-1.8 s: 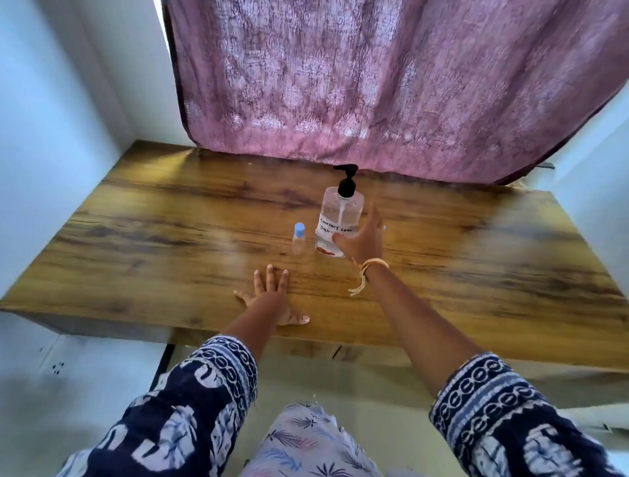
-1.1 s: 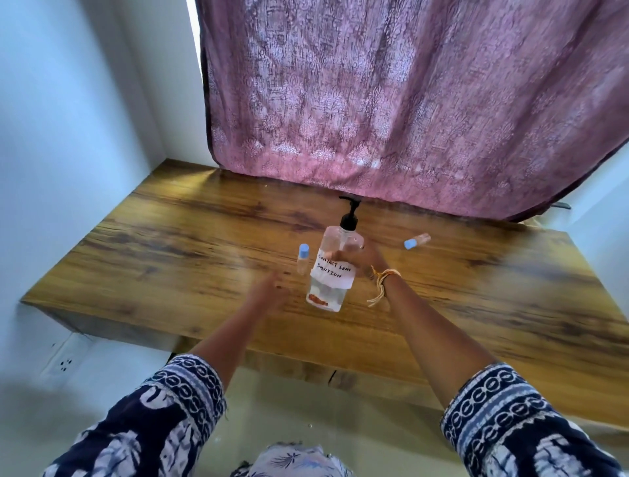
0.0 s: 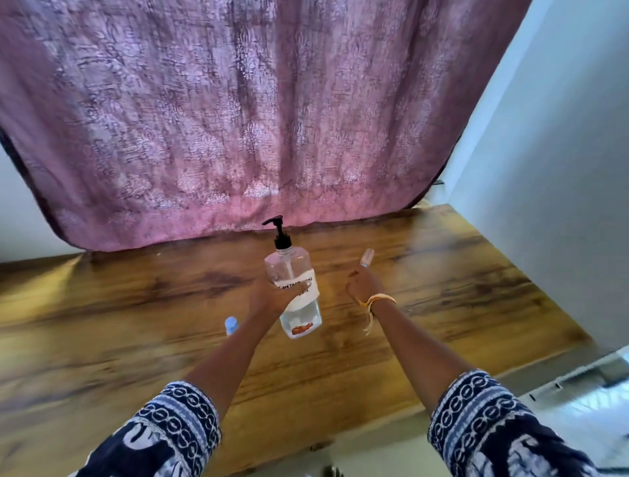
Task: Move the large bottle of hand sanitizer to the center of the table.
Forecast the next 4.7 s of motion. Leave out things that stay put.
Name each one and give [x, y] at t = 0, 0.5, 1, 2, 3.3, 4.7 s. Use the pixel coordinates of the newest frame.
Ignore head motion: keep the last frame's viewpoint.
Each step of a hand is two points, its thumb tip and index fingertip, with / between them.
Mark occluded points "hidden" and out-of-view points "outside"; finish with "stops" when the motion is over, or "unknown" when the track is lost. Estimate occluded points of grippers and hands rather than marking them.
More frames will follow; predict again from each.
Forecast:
large clear labeled bottle: [294, 292] [315, 268] [315, 273] [302, 273] [167, 356] [140, 218]
black pump cap with straw: [282, 239] [304, 221] [305, 228] [297, 216] [165, 250] [113, 91]
small clear bottle with blue cap: [367, 259] [367, 254] [344, 253] [327, 265] stops
left hand: [309, 284]/[293, 271] [329, 262]/[313, 253] [327, 272]/[315, 257] [318, 264]/[308, 252] [169, 330]/[185, 319] [137, 180]/[149, 169]
right hand: [351, 283]/[349, 277] [373, 267]/[363, 254] [341, 261]/[345, 260] [319, 219]/[320, 204] [146, 270]/[145, 271] [95, 114]/[96, 100]

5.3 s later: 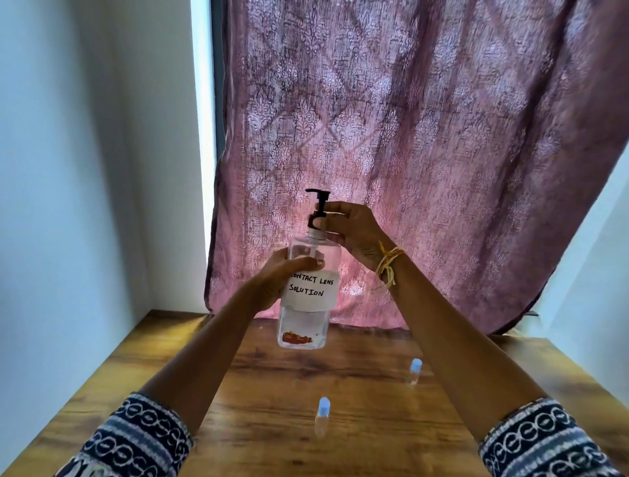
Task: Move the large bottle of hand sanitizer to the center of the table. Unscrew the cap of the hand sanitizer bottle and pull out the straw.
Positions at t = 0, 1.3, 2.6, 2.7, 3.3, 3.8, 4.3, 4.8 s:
large clear labeled bottle: [309, 292] [269, 402] [264, 406] [264, 404] [265, 402] [265, 406] stops
black pump cap with straw: [318, 216] [272, 339] [266, 338] [266, 338] [283, 312] [309, 298] [341, 282] [328, 360]
left hand: [319, 268]/[321, 261] [278, 383]/[273, 361] [274, 368]/[273, 355] [274, 368]/[273, 356] [276, 368]/[274, 353] [276, 374]/[275, 361] [276, 372]/[273, 357] [272, 384]/[271, 366]
right hand: [317, 227]/[313, 214] [267, 354]/[269, 345] [262, 349]/[262, 339] [260, 350]/[261, 340] [276, 317]/[283, 313] [302, 287]/[307, 288] [336, 272]/[337, 279] [328, 352]/[329, 355]

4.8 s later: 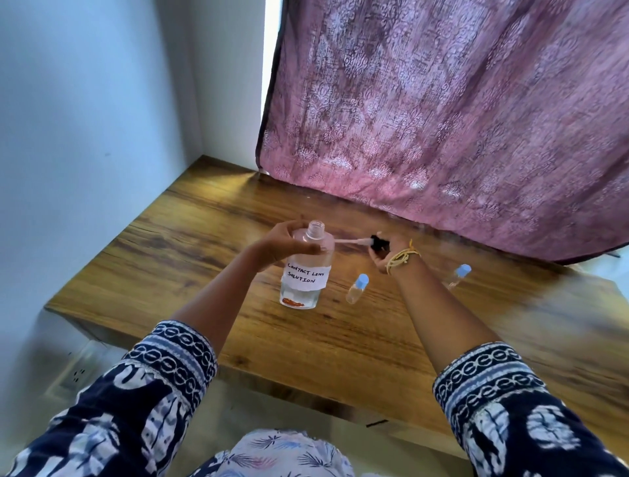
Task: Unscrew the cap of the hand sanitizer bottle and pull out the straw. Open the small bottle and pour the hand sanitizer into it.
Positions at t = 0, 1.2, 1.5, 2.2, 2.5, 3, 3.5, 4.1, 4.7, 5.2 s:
black pump cap with straw: [376, 243] [370, 257] stops
small clear bottle: [355, 294] [355, 294] [355, 294] [353, 303] [360, 307] [366, 313] [368, 301] [360, 311] stops
small blue cap: [362, 281] [362, 281] [362, 281] [364, 292] [369, 297] [381, 288] [377, 286] [370, 287] [389, 307] [390, 306]
left hand: [319, 250]/[320, 234] [308, 290]/[306, 262] [294, 319]/[280, 317] [363, 314]/[349, 311] [368, 317]/[360, 316] [372, 318]/[363, 319] [374, 312]/[367, 306] [364, 316]/[361, 307] [361, 315]/[359, 299] [359, 313]/[359, 299]
right hand: [377, 236]/[378, 239] [381, 268]/[374, 280] [350, 276]/[356, 277] [353, 280]/[370, 294] [362, 281]/[377, 292] [371, 291]/[367, 282] [371, 285]/[371, 277] [364, 294]/[362, 283] [385, 303]/[381, 307] [380, 311]/[384, 299]

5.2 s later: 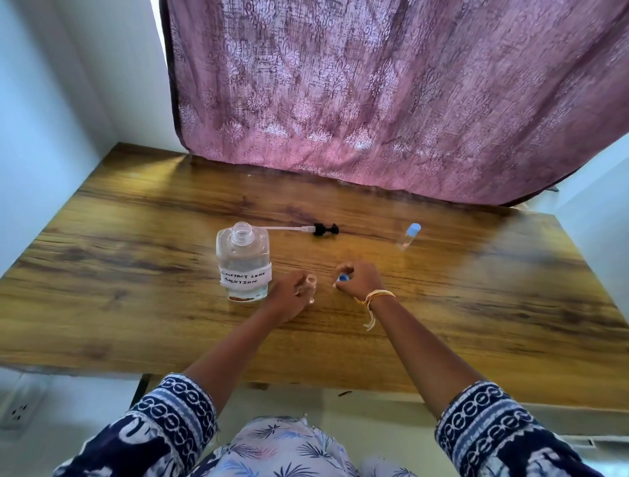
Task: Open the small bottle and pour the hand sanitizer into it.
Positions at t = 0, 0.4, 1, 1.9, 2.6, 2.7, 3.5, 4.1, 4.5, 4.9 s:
large clear labeled bottle: [244, 264] [244, 264] [245, 264] [324, 220] [337, 223] [329, 226] [303, 220] [306, 201] [310, 189] [313, 188]
small clear bottle: [311, 288] [309, 289] [309, 289] [309, 289] [286, 249] [278, 246] [253, 238] [260, 226] stops
left hand: [312, 292]/[312, 277] [296, 310]/[297, 282] [247, 298]/[219, 282] [303, 291]/[295, 267] [297, 256]/[293, 248] [289, 255]/[286, 247] [260, 248]/[259, 236] [264, 230]/[265, 220] [261, 220]/[267, 211] [265, 220]/[271, 208]
right hand: [335, 285]/[338, 272] [338, 257]/[338, 258] [245, 279]/[255, 231] [315, 222]/[326, 207] [327, 212]/[340, 206] [319, 218]/[331, 210] [300, 239]/[291, 200] [296, 217]/[290, 179] [301, 205]/[293, 167] [303, 201]/[294, 167]

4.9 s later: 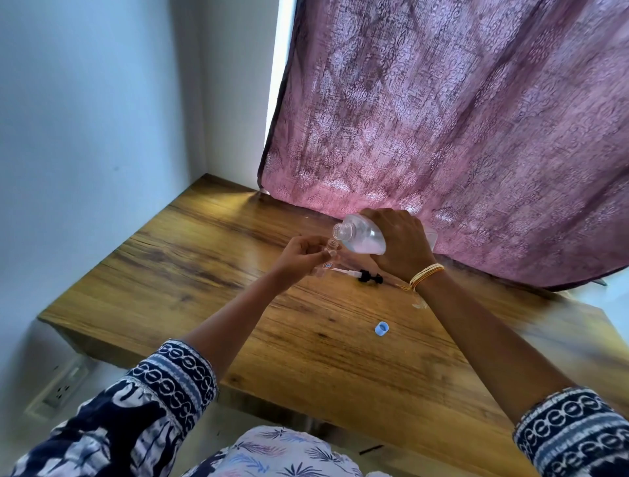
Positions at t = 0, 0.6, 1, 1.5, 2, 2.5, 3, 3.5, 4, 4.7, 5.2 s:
large clear labeled bottle: [376, 236] [378, 236] [377, 236] [378, 231] [378, 228] [378, 228] [378, 226] [379, 227] [378, 225] [379, 223] [375, 228]
right hand: [366, 245]/[363, 215] [372, 247]/[366, 216] [376, 248]/[367, 215] [376, 242]/[368, 212] [378, 241]/[369, 208] [378, 240]/[368, 208] [381, 239]/[369, 205] [380, 238]/[370, 206] [379, 238]/[369, 204] [381, 234]/[370, 202] [374, 239]/[368, 206]

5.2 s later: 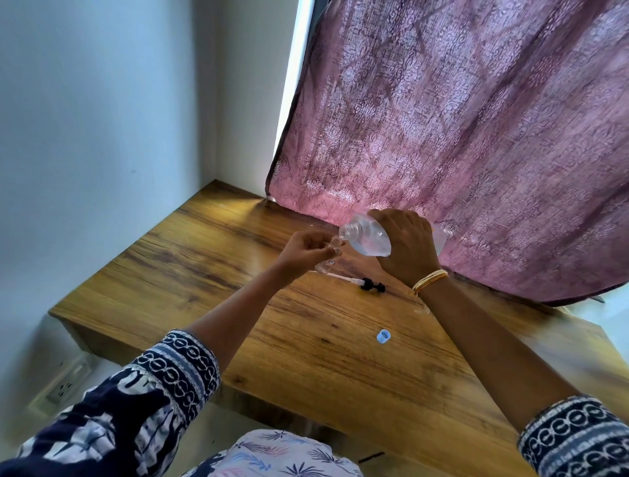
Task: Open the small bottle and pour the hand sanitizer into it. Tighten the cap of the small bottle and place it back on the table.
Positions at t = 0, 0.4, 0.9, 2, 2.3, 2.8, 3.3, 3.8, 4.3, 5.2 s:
large clear labeled bottle: [380, 236] [373, 241] [367, 276] [324, 267] stops
small clear bottle: [330, 255] [326, 258] [321, 270] [295, 278] [300, 294] [331, 333] [327, 337] [315, 330] stops
small blue cap: [383, 336] [383, 336] [383, 336] [383, 336] [383, 336] [383, 336] [381, 339] [344, 326] [326, 305] [322, 309]
left hand: [337, 252]/[338, 245] [333, 256]/[335, 248] [327, 269]/[328, 261] [301, 276]/[303, 266] [307, 293]/[310, 283] [337, 331]/[342, 324] [331, 334]/[340, 327] [318, 329]/[321, 321] [312, 329]/[320, 318] [314, 327]/[317, 326]
right hand: [380, 246]/[374, 215] [361, 252]/[372, 221] [358, 269]/[369, 254] [327, 272]/[329, 249] [337, 292]/[346, 270] [381, 344]/[379, 321] [379, 346]/[375, 326] [339, 328]/[334, 319] [323, 313]/[331, 308] [312, 313]/[330, 311]

